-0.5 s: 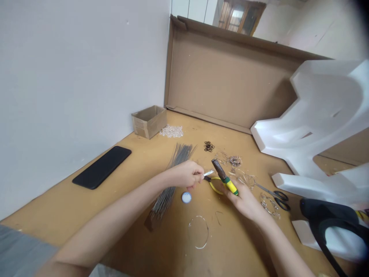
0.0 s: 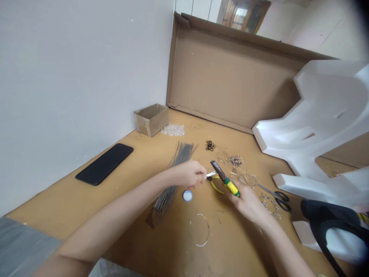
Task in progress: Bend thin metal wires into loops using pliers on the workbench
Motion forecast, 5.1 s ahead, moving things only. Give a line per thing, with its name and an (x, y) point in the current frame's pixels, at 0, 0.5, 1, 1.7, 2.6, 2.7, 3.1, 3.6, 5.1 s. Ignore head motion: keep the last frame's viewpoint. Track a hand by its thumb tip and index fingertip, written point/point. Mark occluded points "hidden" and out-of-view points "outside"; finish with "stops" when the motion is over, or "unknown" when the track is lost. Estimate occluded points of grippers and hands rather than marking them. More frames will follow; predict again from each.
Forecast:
small silver metal wire piece: (210, 175) (212, 178) (210, 176) (209, 178) (209, 178) (210, 178) (209, 177) (209, 174) (218, 179)
left hand: (204, 180)/(202, 185) (205, 182)/(203, 188) (204, 180)/(201, 186) (203, 182)/(201, 188) (204, 179)/(197, 186) (204, 179)/(197, 185) (203, 178)/(197, 184) (205, 175)/(199, 182) (213, 182)/(212, 189)
right hand: (232, 194)/(223, 179) (234, 196)/(222, 185) (235, 196)/(223, 184) (234, 197)/(222, 182) (228, 194)/(222, 186) (226, 194)/(221, 186) (222, 190)/(221, 184) (222, 186)/(222, 181) (224, 191)/(223, 189)

